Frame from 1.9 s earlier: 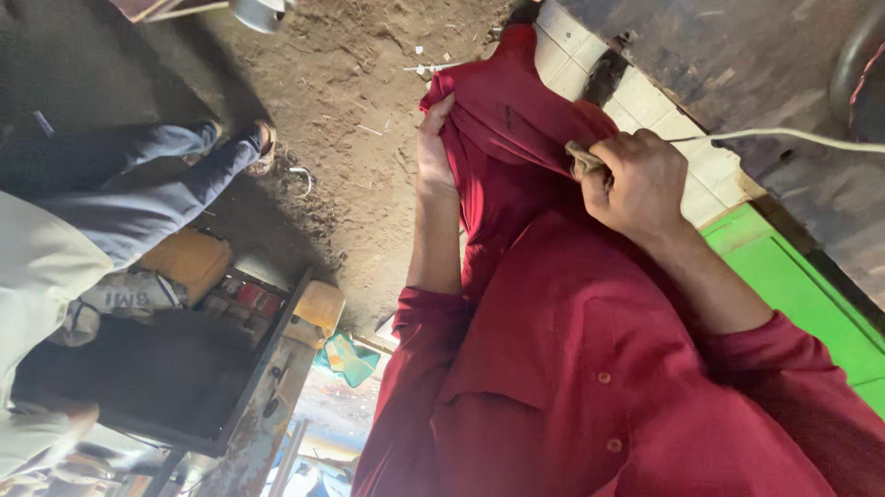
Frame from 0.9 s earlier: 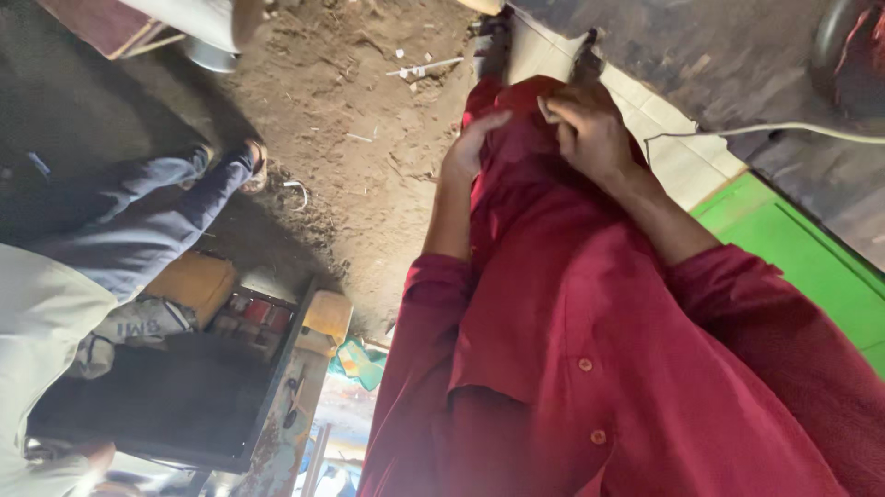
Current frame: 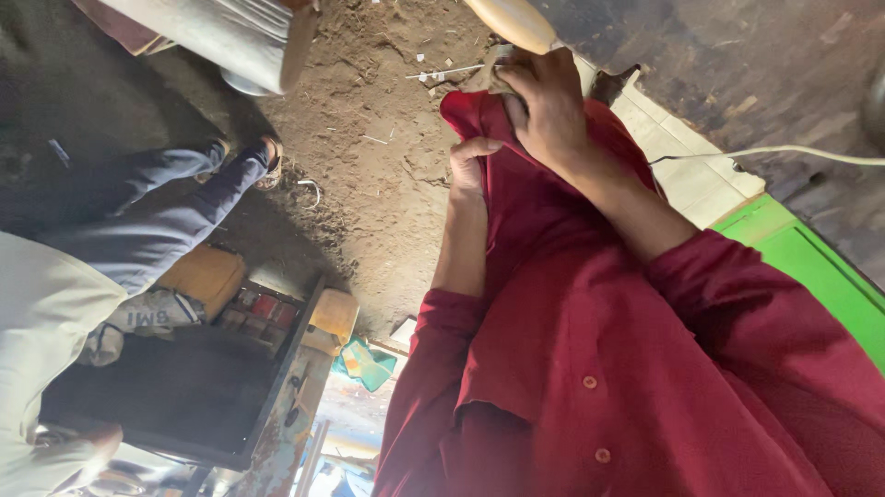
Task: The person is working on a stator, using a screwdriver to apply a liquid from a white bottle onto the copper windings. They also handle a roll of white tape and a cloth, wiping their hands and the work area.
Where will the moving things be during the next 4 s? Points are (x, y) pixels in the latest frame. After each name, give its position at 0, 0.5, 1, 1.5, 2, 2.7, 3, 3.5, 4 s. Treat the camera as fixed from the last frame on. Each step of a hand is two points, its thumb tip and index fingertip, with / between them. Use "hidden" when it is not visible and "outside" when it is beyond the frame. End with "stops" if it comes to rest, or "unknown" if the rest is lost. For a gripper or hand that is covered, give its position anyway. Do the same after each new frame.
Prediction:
stained brownish rag: (501, 66) (565, 154) (642, 191) (820, 253) (650, 186) (634, 178) (574, 159) (569, 150) (644, 157)
left hand: (483, 152)/(492, 143) (475, 144)/(471, 117) (479, 78)/(462, 44) (559, 145)/(554, 106) (540, 142)/(556, 125) (525, 143)/(508, 120) (500, 164)/(494, 147) (529, 176)/(518, 162) (611, 251)/(608, 247)
right hand: (508, 82)/(510, 70) (568, 141)/(559, 130) (671, 200)/(670, 187) outside (685, 202)/(685, 179) (661, 180)/(673, 152) (589, 188)/(597, 177) (604, 173)/(597, 172) (681, 190)/(678, 171)

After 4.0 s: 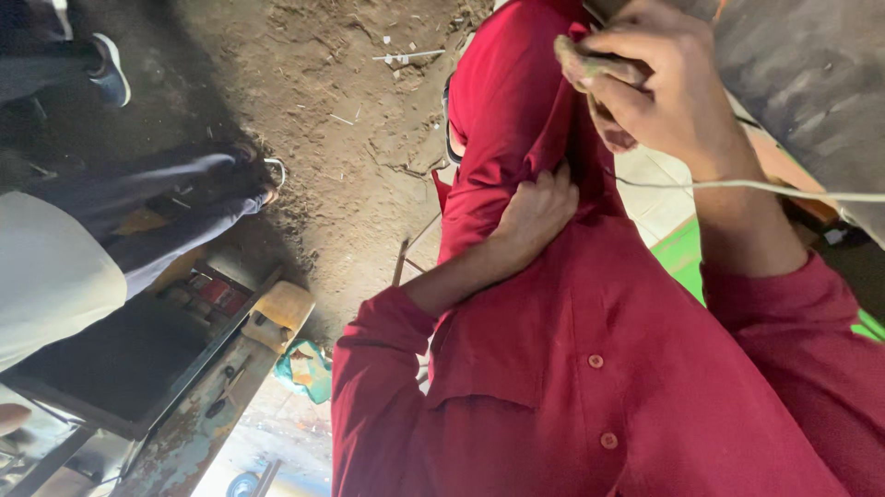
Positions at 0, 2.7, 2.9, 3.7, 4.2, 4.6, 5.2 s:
stained brownish rag: (595, 80) outside stops
left hand: (557, 195)/(555, 191) outside outside outside outside outside (823, 266)/(856, 272)

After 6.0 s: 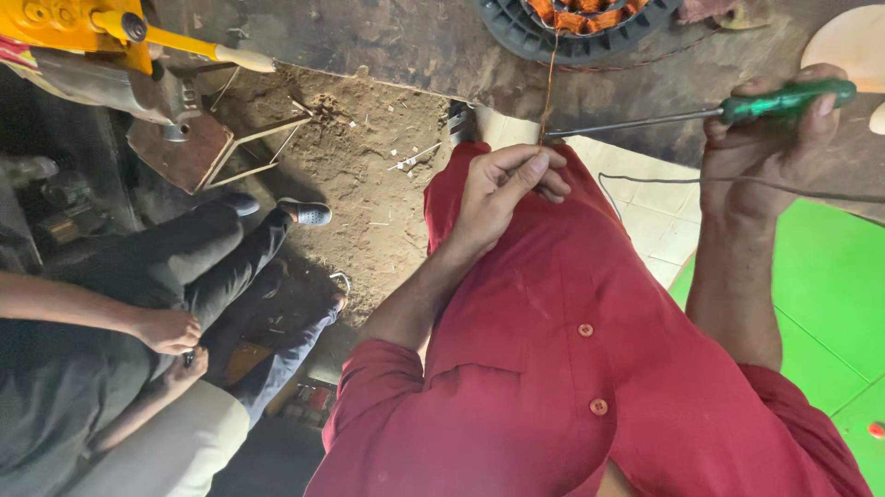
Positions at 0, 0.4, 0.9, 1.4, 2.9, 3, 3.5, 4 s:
green-handled screwdriver: (712, 113) (701, 112) (709, 110) (694, 117) (722, 89) (715, 82) (715, 67) (737, 80)
twisted copper lead wire: (548, 94) (554, 91) (553, 93) (550, 93) (558, 101) stops
left hand: (539, 159)/(562, 162) (543, 161)/(563, 164) (542, 162)/(564, 166) (540, 164)/(561, 164) (544, 173)/(561, 180) stops
right hand: (828, 107)/(793, 104) (811, 107)/(781, 100) (815, 109)/(785, 107) (807, 112)/(778, 109) (836, 100)/(808, 87) (831, 91)/(803, 78) (826, 86)/(801, 71) (855, 103)/(829, 87)

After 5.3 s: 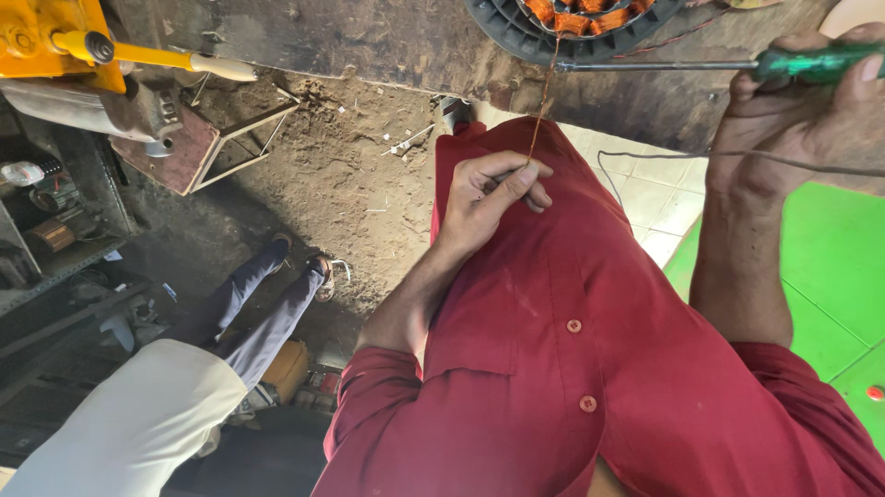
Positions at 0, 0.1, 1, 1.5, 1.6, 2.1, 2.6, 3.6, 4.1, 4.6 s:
green-handled screwdriver: (733, 65) (731, 62) (732, 62) (713, 77) (713, 86) (713, 90) (702, 90) (718, 95) (725, 114) (686, 112)
right hand: (864, 73)/(828, 61) (861, 68)/(827, 58) (854, 72)/(830, 58) (848, 82)/(822, 65) (850, 87)/(825, 70) (847, 97)/(829, 73) (827, 87)/(807, 76) (839, 99)/(834, 85) (845, 121)/(835, 100) (800, 106)/(799, 91)

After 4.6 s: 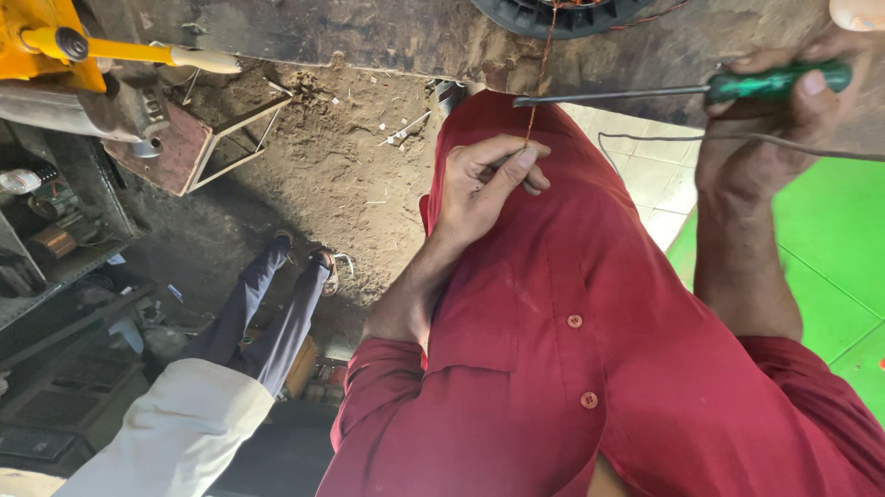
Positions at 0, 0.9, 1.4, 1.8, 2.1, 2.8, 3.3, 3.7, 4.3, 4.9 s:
green-handled screwdriver: (689, 90) (702, 91) (693, 78) (698, 46) (706, 38) (684, 59) (712, 45) (687, 114) outside outside
twisted copper lead wire: (541, 75) (538, 69) (537, 70) (535, 71) (537, 73) (535, 78) (533, 79) (528, 72) (478, 32) (478, 32)
left hand: (530, 152)/(545, 151) (527, 151)/(545, 153) (526, 150)/(544, 150) (524, 149)/(542, 150) (521, 150)/(539, 151) (524, 154)/(542, 155) (528, 158)/(543, 158) (527, 153)/(544, 153) (689, 40)/(683, 14) outside
right hand: (812, 77)/(811, 62) (821, 76)/(812, 68) (810, 59)/(805, 60) (825, 42)/(811, 37) (831, 43)/(820, 35) (815, 50)/(801, 49) (839, 55)/(831, 32) (810, 99)/(802, 88) outside (863, 41)/outside

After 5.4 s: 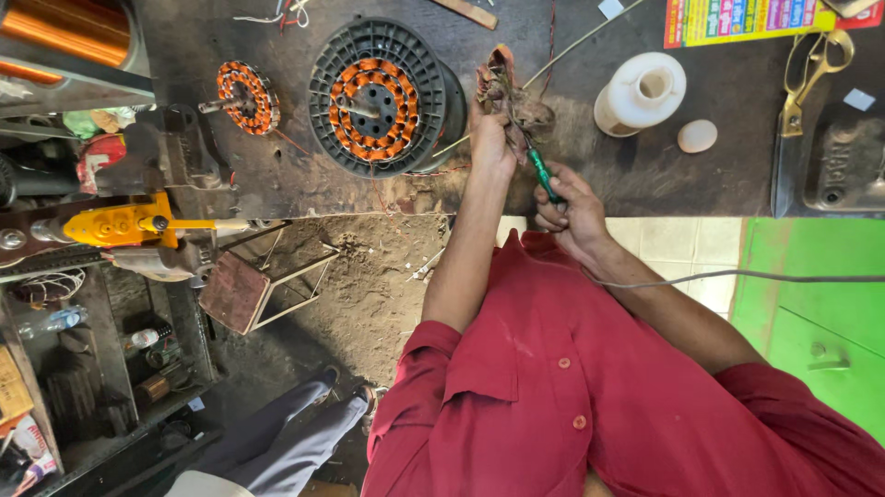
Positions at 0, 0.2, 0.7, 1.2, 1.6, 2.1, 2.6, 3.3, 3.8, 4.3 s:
stained brownish rag: (507, 99) (509, 96) (557, 155) (558, 133) (566, 124) (555, 121) (548, 86) (567, 78) stops
green-handled screwdriver: (530, 149) (541, 171) (592, 218) (594, 216) (625, 204) (649, 206) (782, 140) stops
white plastic bottle: (639, 94) (639, 94) (639, 94) (639, 94) (639, 94) (639, 94) (639, 94) (698, 69) (711, 63) (715, 64)
round white bottle cap: (697, 135) (697, 135) (697, 135) (697, 135) (697, 135) (697, 135) (697, 135) (745, 59) (733, 46) (736, 47)
left hand: (512, 109)/(488, 75) (512, 107)/(489, 75) (537, 150)/(555, 125) (573, 153)/(567, 143) (572, 127)/(568, 123) (546, 125)/(541, 116) (557, 122)/(526, 79) (721, 105)/(684, 39) (728, 93)/(689, 30) (726, 94)/(688, 36)
right hand: (554, 184)/(544, 169) (571, 207)/(560, 193) (607, 246)/(598, 224) (594, 240)/(591, 232) (631, 238)/(625, 234) (671, 234)/(659, 236) (767, 183)/(799, 162) (754, 90)/(752, 46) (709, 72)/(738, 45) (738, 69)/outside

